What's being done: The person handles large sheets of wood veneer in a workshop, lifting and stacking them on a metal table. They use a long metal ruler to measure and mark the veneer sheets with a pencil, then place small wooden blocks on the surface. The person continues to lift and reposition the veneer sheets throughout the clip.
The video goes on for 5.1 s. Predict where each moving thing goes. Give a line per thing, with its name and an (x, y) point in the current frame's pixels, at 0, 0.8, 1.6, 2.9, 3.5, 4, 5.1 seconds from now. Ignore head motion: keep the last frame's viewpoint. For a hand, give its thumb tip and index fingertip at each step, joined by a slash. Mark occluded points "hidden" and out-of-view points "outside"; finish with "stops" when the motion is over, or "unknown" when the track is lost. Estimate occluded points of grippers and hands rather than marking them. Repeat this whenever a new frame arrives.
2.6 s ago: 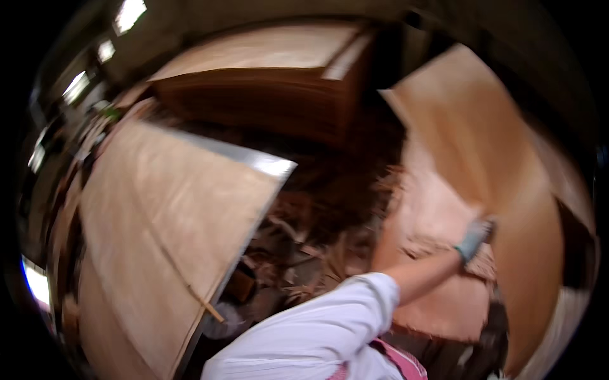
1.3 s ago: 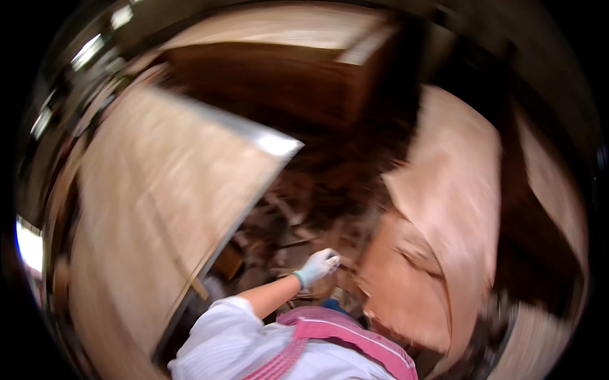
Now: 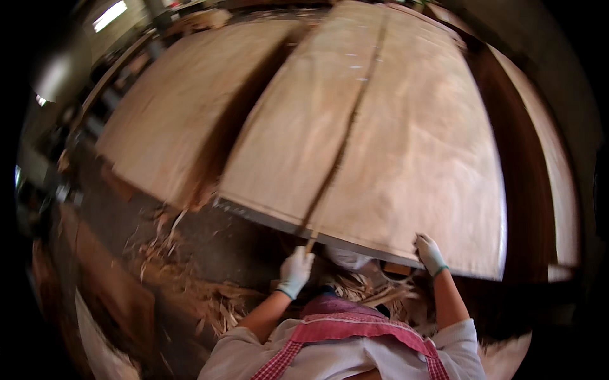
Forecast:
long thin bamboo stick: (350, 128) (369, 119) (342, 236) (453, 279) (543, 295) (580, 236) hidden
large pale veneer sheet: (371, 133) (362, 108) (400, 119) (432, 143) (501, 161) (527, 168) (547, 180)
small dark knife: (418, 242) (419, 242) (401, 198) (499, 244) (569, 255) (584, 263) (588, 248)
left hand: (313, 253)/(305, 254) (223, 185)/(215, 189) (338, 267)/(335, 263) (479, 286)/(476, 273) (508, 274)/(503, 272) (509, 240)/(512, 236) (577, 243)/(576, 238)
right hand: (420, 237)/(416, 238) (410, 244)/(410, 246) (387, 178)/(386, 174) (502, 221)/(497, 226) (572, 240)/(569, 243) (586, 252)/(584, 257) (587, 248)/(588, 249)

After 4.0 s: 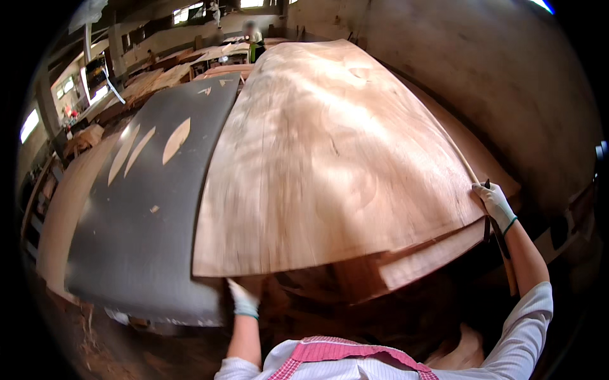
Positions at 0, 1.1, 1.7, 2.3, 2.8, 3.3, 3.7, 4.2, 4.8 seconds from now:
long thin bamboo stick: (466, 166) hidden hidden hidden (476, 205) (502, 208) (519, 209) (485, 138) (431, 129)
large pale veneer sheet: (324, 152) (440, 135) (444, 149) (430, 167) (444, 172) (448, 156) (442, 149) (365, 98) (365, 98)
small dark knife: (487, 207) (509, 164) hidden hidden (496, 187) (505, 205) (500, 202) (493, 198) (482, 192)
left hand: (233, 272)/(251, 262) (418, 196)/(406, 189) (418, 218)/(414, 219) (389, 243)/(391, 245) (383, 249)/(379, 251) (426, 235)/(416, 231) (422, 237)/(411, 232) (417, 234)/(407, 232) (381, 260)/(370, 254)
right hand: (476, 185)/(477, 197) (507, 167)/(509, 167) (503, 173)/(503, 170) (494, 181)/(494, 179) (494, 189)/(496, 187) (505, 204)/(505, 202) (532, 219)/(533, 219) (519, 178)/(521, 177) (474, 177)/(476, 184)

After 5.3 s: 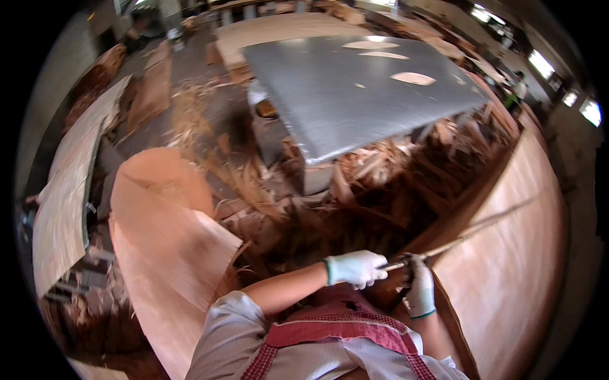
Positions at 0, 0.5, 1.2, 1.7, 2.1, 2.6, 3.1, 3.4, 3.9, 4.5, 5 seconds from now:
long thin bamboo stick: (457, 242) (373, 138) (282, 82) (251, 48) (238, 46) (244, 31) (236, 40) (244, 29) (228, 35) (234, 49) (245, 38)
leaf-shaped veneer scrap: (369, 45) (369, 45) (369, 45) (290, 8) (265, 8) (306, 46) (306, 46) (306, 46) (306, 46) (241, 1) (262, 1)
small dark knife: (404, 285) hidden hidden hidden hidden (227, 42) (228, 44) (234, 33) (217, 36) (204, 49) (227, 45)
left hand: (385, 277)/(383, 272) (234, 180)/(232, 176) (154, 128)/(155, 127) (153, 95)/(155, 95) (160, 83)/(162, 83) (179, 66)/(180, 67) (200, 50)/(199, 51) (184, 52)/(183, 54) (187, 49)/(188, 50) (154, 56)/(152, 58) (183, 52)/(182, 53)
right hand: (419, 256)/(408, 259) (404, 137)/(401, 139) (249, 93)/(247, 96) (229, 59)/(229, 62) (226, 51)/(224, 53) (232, 36)/(232, 38) (232, 40)/(232, 43) (241, 27)/(241, 30) (217, 34)/(215, 36) (210, 45)/(208, 46) (234, 39)/(233, 41)

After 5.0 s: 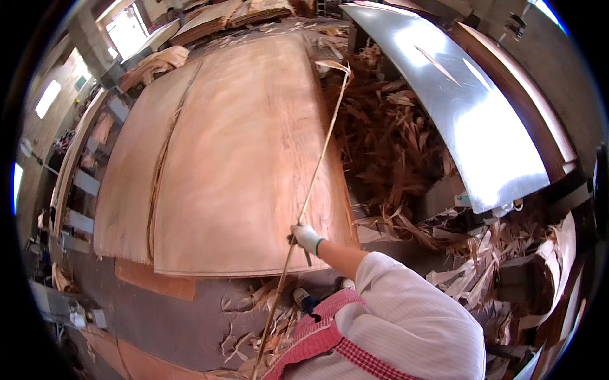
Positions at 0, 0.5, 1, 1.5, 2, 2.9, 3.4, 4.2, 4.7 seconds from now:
long thin bamboo stick: (307, 199) (267, 195) (269, 230) (283, 233) (281, 281) (279, 285) (278, 288) (505, 300) (550, 228)
large veneer sheet with cracked edge: (243, 152) (243, 152) (243, 152) (264, 213) (244, 181) (208, 188) (197, 176) (377, 193) (470, 132)
leaf-shaped veneer scrap: (334, 66) (361, 80) hidden hidden hidden hidden hidden hidden hidden
small dark knife: (306, 252) (340, 266) (372, 267) (357, 257) (264, 262) (278, 253) (271, 248) (510, 257) (548, 181)
left hand: (264, 376)/(261, 376) (276, 252)/(276, 252) (281, 295)/(279, 298) (291, 300)/(291, 303) (293, 290)/(294, 292) (279, 279)/(279, 284) (265, 272)/(275, 275) (293, 318)/(289, 313) (412, 214)/(410, 213)
right hand: (288, 227)/(287, 234) (336, 260)/(334, 264) (366, 271)/(368, 271) (356, 257)/(359, 256) (263, 264)/(267, 262) (273, 254)/(279, 255) (264, 246)/(267, 247) (502, 256)/(503, 259) (543, 182)/(543, 185)

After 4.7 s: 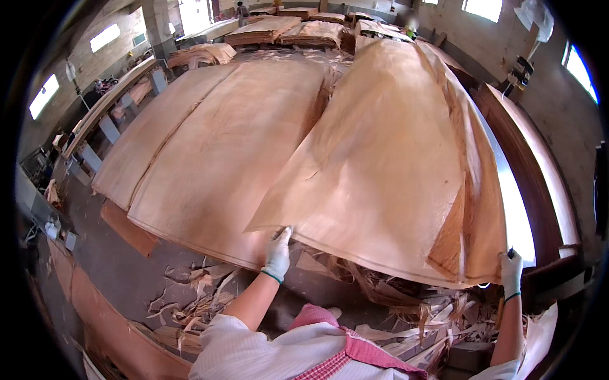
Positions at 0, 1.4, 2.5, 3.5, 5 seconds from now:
long thin bamboo stick: (500, 318) (508, 237) (515, 272) (511, 202) hidden
large veneer sheet with cracked edge: (385, 166) (470, 172) (475, 190) (507, 195) (553, 250)
short veneer offcut: hidden hidden hidden (549, 323) (518, 356)
left hand: (288, 230)/(290, 229) (409, 253)/(410, 255) (459, 254)/(451, 244) (473, 248)/(467, 235) (537, 328)/(535, 329)
right hand: (503, 255)/(503, 260) (509, 245)/(511, 248) (511, 285)/(512, 287) (509, 276)/(508, 271) (497, 376)/(502, 374)

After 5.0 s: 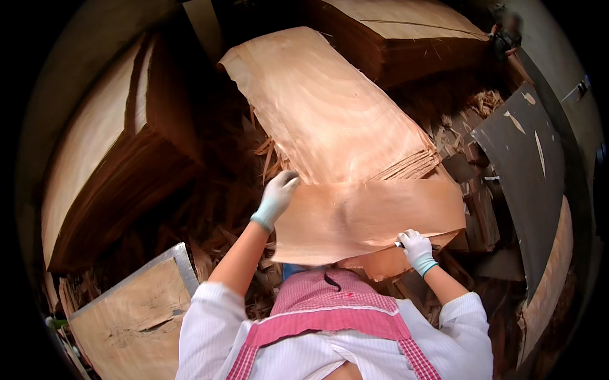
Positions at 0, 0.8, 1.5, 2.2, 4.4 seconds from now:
short veneer offcut: (366, 218) (380, 225) (370, 232) (370, 232) hidden
long narrow veneer sheet: (324, 109) (324, 109) (323, 100) (344, 53) (61, 222)
left hand: (294, 181)/(295, 178) (316, 161)/(315, 164) (300, 168)/(299, 169) (311, 100)/(330, 86) (63, 327)/(64, 328)
right hand: (404, 248)/(402, 240) (412, 235)/(412, 225) (420, 139)/(421, 138) (516, 28)/(511, 34) unknown

